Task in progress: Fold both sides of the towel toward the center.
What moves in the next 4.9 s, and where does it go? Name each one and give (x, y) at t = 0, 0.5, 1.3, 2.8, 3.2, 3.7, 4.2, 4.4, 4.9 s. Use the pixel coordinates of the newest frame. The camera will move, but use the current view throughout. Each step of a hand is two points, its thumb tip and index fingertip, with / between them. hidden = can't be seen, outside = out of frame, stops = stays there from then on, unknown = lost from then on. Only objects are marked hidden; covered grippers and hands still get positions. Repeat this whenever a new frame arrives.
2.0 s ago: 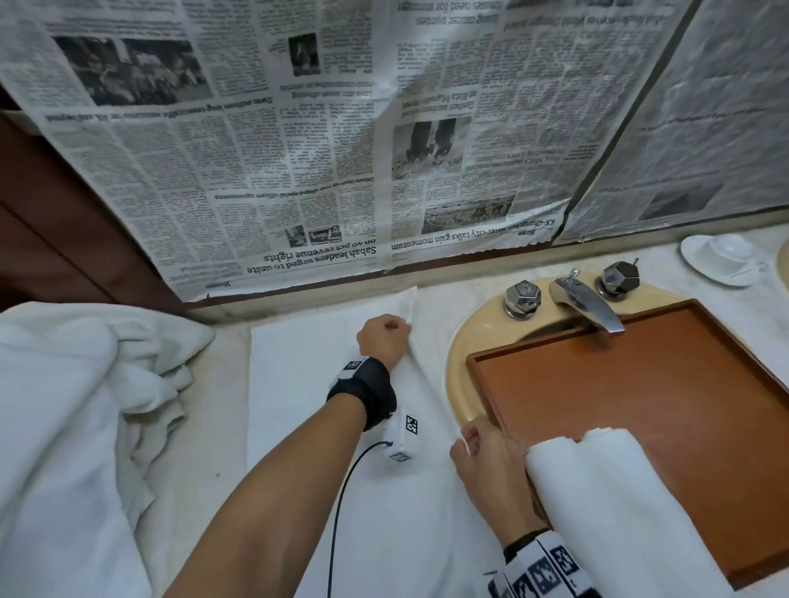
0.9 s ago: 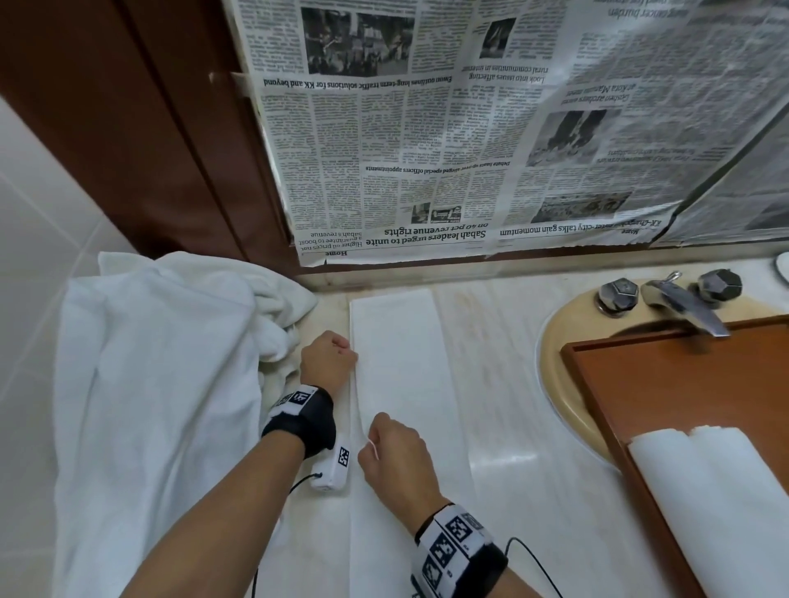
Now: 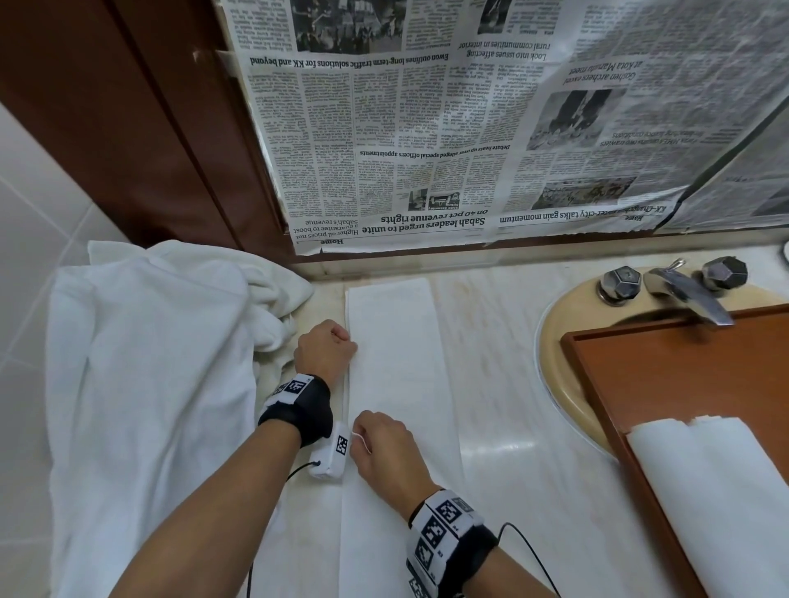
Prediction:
white hand towel: (404, 425) (404, 429) (423, 445) (448, 501) (451, 502) (455, 494) (453, 477) (446, 458) (444, 434)
left hand: (350, 345)/(347, 340) (337, 345)/(334, 343) (376, 377)/(373, 356) (391, 426)/(389, 428) (398, 433)/(392, 426) (409, 452)/(405, 412) (415, 464)/(399, 418) (413, 433)/(396, 397) (380, 372)/(368, 344)
right hand: (357, 433)/(359, 437) (353, 434)/(353, 435) (462, 416)/(462, 379) outside/(413, 579) (432, 592)/(443, 571) (494, 479)/(492, 432) (461, 438)/(458, 397) (466, 417)/(462, 380) (472, 364)/(472, 333)

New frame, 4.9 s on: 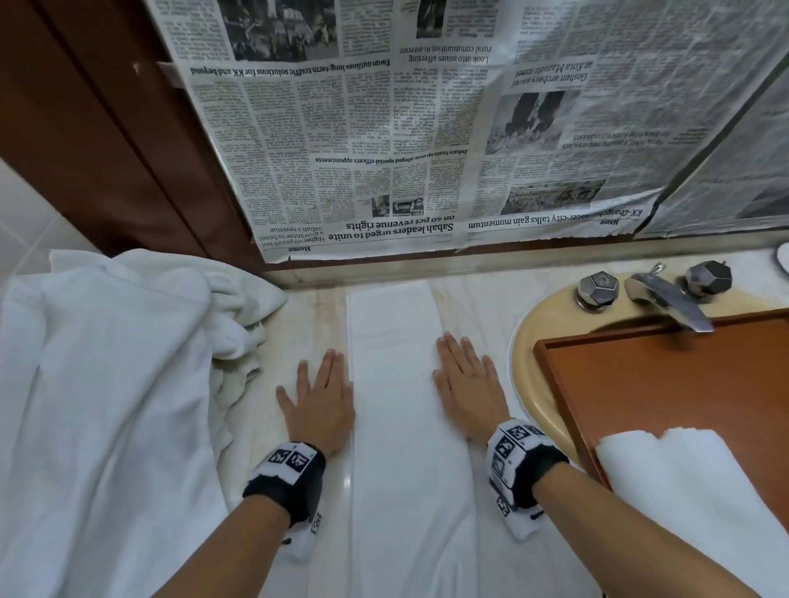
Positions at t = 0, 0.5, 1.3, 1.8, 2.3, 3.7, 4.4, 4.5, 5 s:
white hand towel: (409, 444) (409, 433) (403, 427) (404, 430) (398, 428) (400, 477) (403, 465) (404, 469) (417, 465)
left hand: (345, 380)/(336, 352) (365, 355)/(354, 328) (358, 356)/(351, 358) (355, 368)/(356, 370) (345, 361)/(344, 362) (377, 456)/(375, 415) (387, 384)/(375, 354) (390, 412)/(379, 376) (389, 413)/(376, 375)
right hand: (439, 372)/(441, 341) (424, 350)/(427, 320) (420, 356)/(426, 325) (416, 368)/(423, 336) (413, 368)/(422, 335) (417, 464)/(414, 422) (422, 408)/(424, 369) (422, 441)/(420, 400) (427, 393)/(425, 360)

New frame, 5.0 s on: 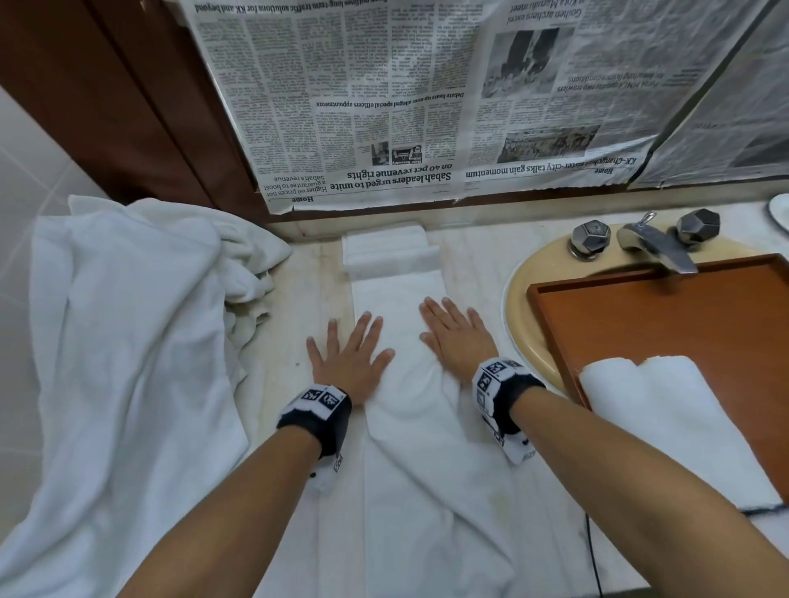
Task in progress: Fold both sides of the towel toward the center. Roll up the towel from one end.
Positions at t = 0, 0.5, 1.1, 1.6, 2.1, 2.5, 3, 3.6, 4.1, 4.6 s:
white hand towel: (417, 397) (421, 410) (419, 435) (417, 442) (427, 442) (436, 453) (435, 450) (426, 446) (428, 443) (427, 415)
left hand: (390, 350)/(378, 318) (388, 410)/(383, 387) (384, 461)/(386, 431) (386, 503)/(382, 476) (388, 518)/(383, 479) (423, 571)/(422, 560) (401, 595)/outside (428, 531)/(420, 476) (401, 470)/(392, 423) (377, 404)/(367, 370)
right hand: (426, 333)/(424, 305) (461, 417)/(472, 405) (455, 549)/(451, 522) outside/(434, 571) outside outside outside (454, 549)/(452, 492) (450, 474)/(446, 421) (455, 405)/(453, 365)

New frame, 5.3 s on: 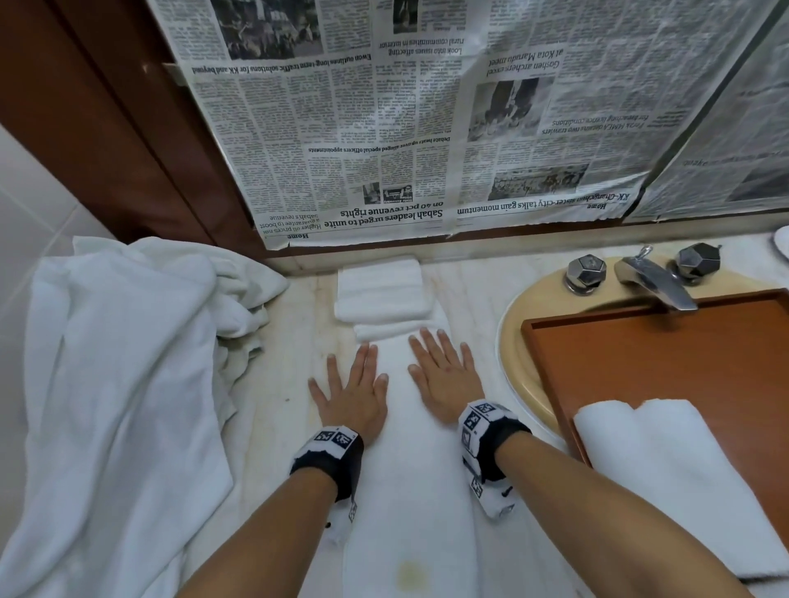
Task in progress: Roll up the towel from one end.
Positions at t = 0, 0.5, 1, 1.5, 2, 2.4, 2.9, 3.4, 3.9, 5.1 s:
white hand towel: (407, 419) (403, 423) (401, 437) (397, 449) (407, 454) (410, 452) (411, 452) (411, 454) (409, 457) (406, 464)
left hand: (380, 374)/(369, 345) (368, 447)/(366, 406) (357, 546)/(354, 492) outside outside (395, 587)/(391, 590) (396, 575)/(387, 570) outside (400, 567)/(388, 565) (401, 556)/(380, 551)
right hand: (415, 366)/(415, 337) (453, 417)/(453, 381) (460, 532)/(463, 476) outside outside (466, 576)/(469, 578) outside (451, 579)/(444, 563) outside/(456, 583) outside/(463, 575)

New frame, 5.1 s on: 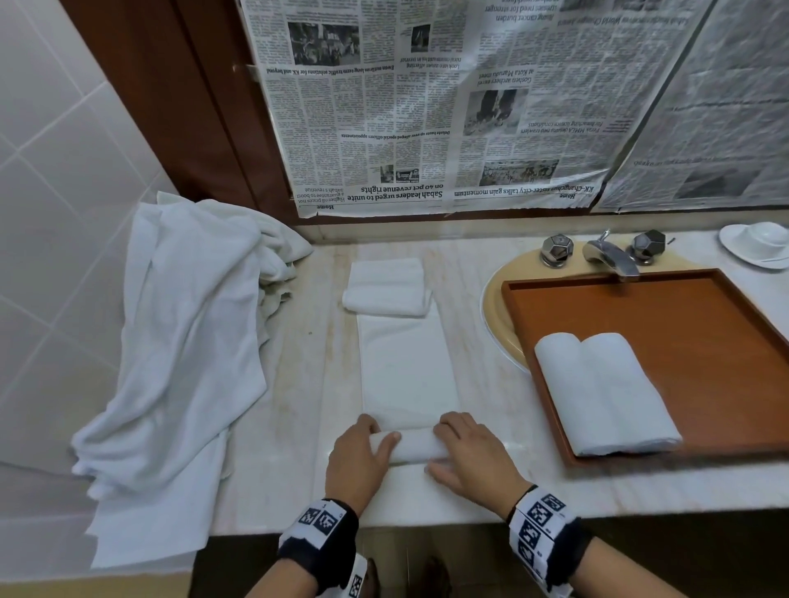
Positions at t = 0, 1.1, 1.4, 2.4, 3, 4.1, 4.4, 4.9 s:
white hand towel: (403, 370) (403, 367) (404, 369) (402, 379) (401, 385) stops
left hand: (396, 431)/(380, 430) (385, 424)/(372, 431) (376, 420)/(365, 398) (386, 410)/(377, 420) (399, 440)/(390, 417) (395, 450)/(396, 431) (397, 460)/(394, 441) (395, 444)/(382, 435)
right hand: (436, 468)/(442, 453) (428, 432)/(429, 422) (424, 437)/(428, 420) (424, 450)/(422, 427) (420, 466)/(423, 428) (428, 365)/(432, 339) (411, 406)/(410, 382) (411, 442)/(414, 433)

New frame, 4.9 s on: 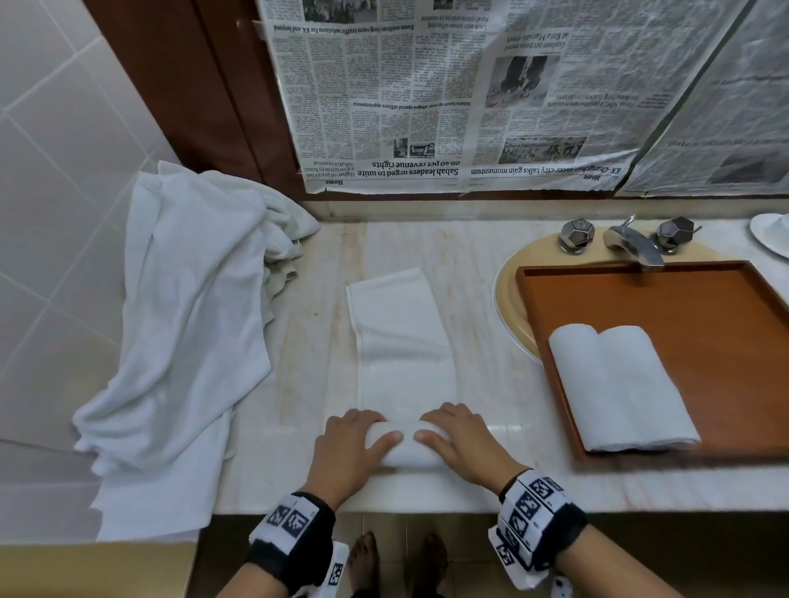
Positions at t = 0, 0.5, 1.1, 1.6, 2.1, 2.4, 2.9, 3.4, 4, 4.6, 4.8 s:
white hand towel: (404, 376) (403, 377) (403, 379) (403, 378) (405, 378) (411, 379) (409, 382) (408, 379) (411, 387) (409, 381) (410, 393)
left hand: (401, 432)/(388, 421) (417, 469)/(386, 425) (415, 460)/(397, 422) (412, 454)/(394, 413) (412, 440)/(394, 404) (413, 440)/(399, 407) (411, 421)/(394, 394) (403, 384)/(394, 391) (412, 422)/(399, 396) (418, 430)/(394, 398) (411, 435)/(399, 389)
right hand: (418, 430)/(421, 420) (419, 469)/(431, 431) (412, 463)/(432, 435) (425, 472)/(433, 432) (422, 475)/(431, 422) (409, 439)/(424, 405) (403, 432)/(433, 421) (411, 449)/(424, 403) (415, 430)/(419, 399) (412, 419)/(426, 381) (415, 432)/(425, 390)

